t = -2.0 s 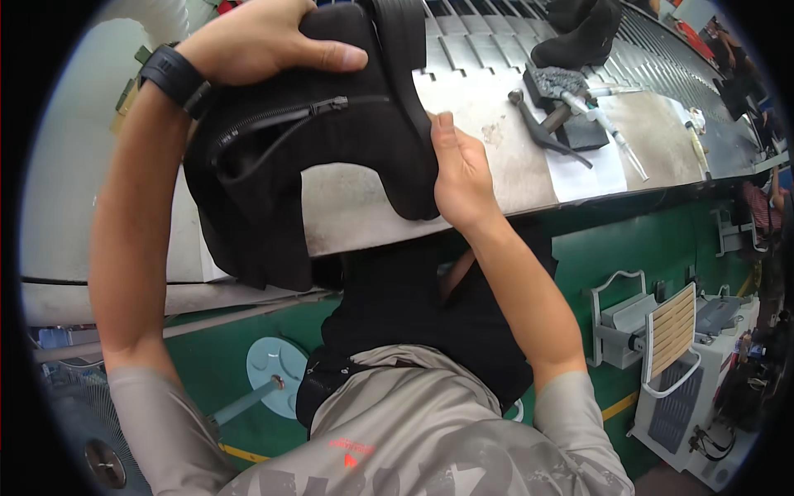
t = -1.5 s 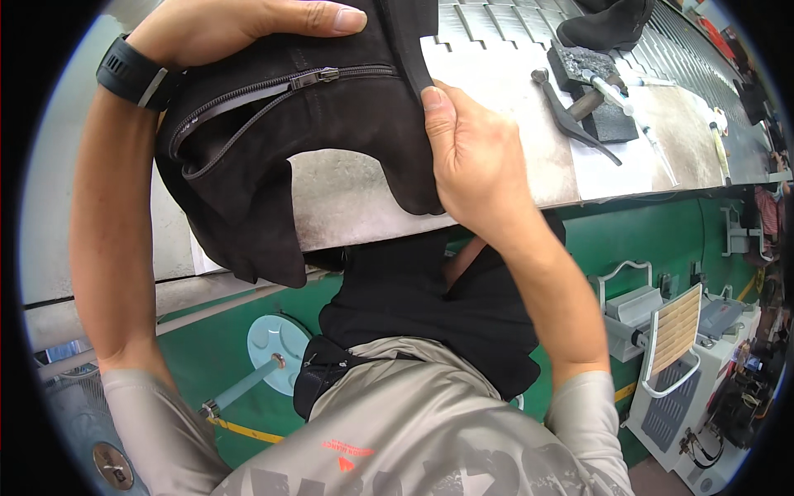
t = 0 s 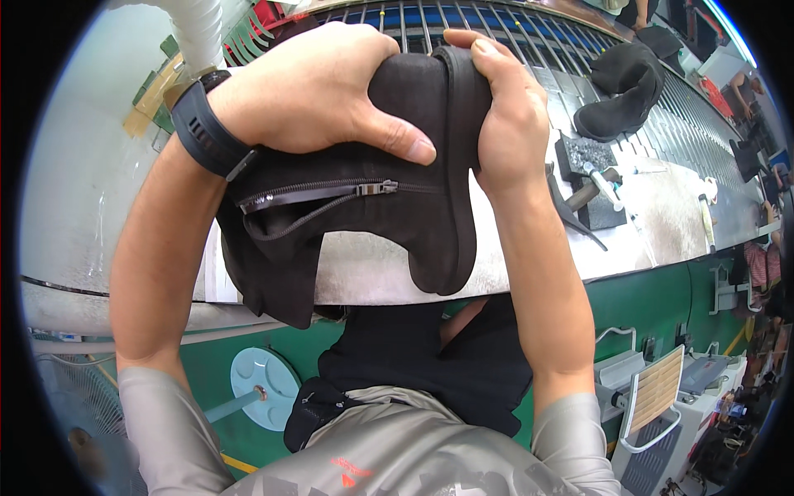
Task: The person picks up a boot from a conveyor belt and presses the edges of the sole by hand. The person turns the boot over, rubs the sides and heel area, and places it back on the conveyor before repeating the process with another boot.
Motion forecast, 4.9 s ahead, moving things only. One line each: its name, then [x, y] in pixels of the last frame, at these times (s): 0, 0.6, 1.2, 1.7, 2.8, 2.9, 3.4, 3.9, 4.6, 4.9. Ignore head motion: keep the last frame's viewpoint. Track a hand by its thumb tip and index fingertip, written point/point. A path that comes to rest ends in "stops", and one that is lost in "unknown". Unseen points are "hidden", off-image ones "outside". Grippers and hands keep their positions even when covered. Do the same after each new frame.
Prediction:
black suede zippered boot: [354, 192] [363, 211] [365, 194] [353, 172] [399, 392] [400, 390] [395, 375] [393, 356] [338, 234] [345, 236]
left hand: [413, 152]/[379, 57] [427, 181]/[391, 71] [432, 158]/[404, 70] [425, 113]/[382, 86] [397, 422]/[404, 372] [395, 424]/[404, 375] [401, 410]/[413, 389] [363, 378]/[389, 332] [401, 331]/[352, 255] [392, 315]/[362, 262]
right hand: [480, 40]/[446, 36] [504, 57]/[464, 44] [466, 48]/[458, 51] [454, 90]/[433, 104] [538, 468]/[529, 410] [539, 466]/[529, 420] [523, 460]/[524, 435] [454, 474]/[503, 397] [424, 302]/[394, 253] [431, 298]/[394, 271]

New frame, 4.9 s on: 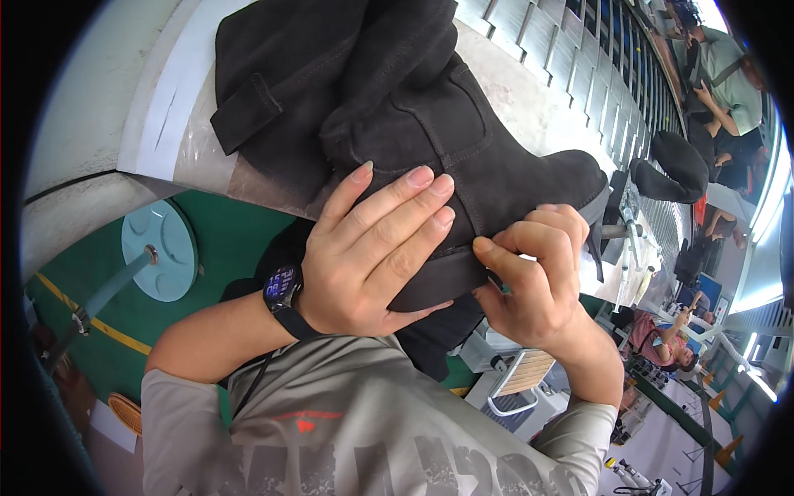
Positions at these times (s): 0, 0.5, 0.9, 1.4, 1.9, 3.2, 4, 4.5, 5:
black suede zippered boot: [409, 136] [407, 135] [420, 146] [419, 160] [434, 224] [436, 216] [393, 213] [396, 208] [414, 205]
left hand: [439, 282]/[444, 204] [435, 279]/[443, 200] [477, 282]/[521, 134] [480, 274]/[512, 147] [482, 298]/[508, 167] [519, 263]/[522, 159] [477, 268]/[496, 173] [476, 264]/[497, 173] [501, 279]/[526, 159]
right hand: [484, 275]/[480, 238] [511, 251]/[533, 194] [504, 248]/[535, 218] [509, 257]/[535, 226] [568, 260]/[517, 266] [628, 112]/[573, 112] [456, 303]/[480, 267] [483, 272]/[491, 295] [574, 187]/[554, 166]

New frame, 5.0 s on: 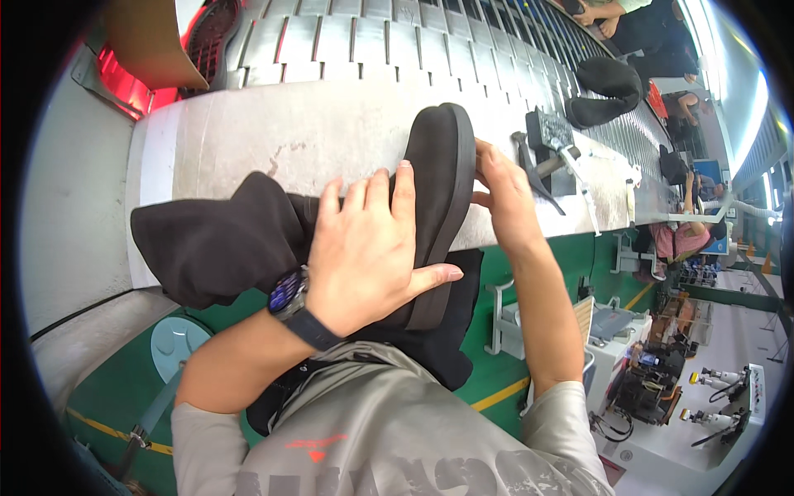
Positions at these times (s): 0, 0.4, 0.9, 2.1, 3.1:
black suede zippered boot: [347, 236] [441, 130] [358, 294] [353, 297] [367, 321]
left hand: [443, 260]/[405, 158] [444, 208]/[438, 72] [413, 335]/[423, 329] [376, 350]/[387, 350] [342, 372]/[330, 309]
right hand: [469, 155]/[457, 146] [591, 140]/[542, 53] [537, 375]/[457, 303] [395, 178]/[382, 176] [609, 275]/[522, 178]

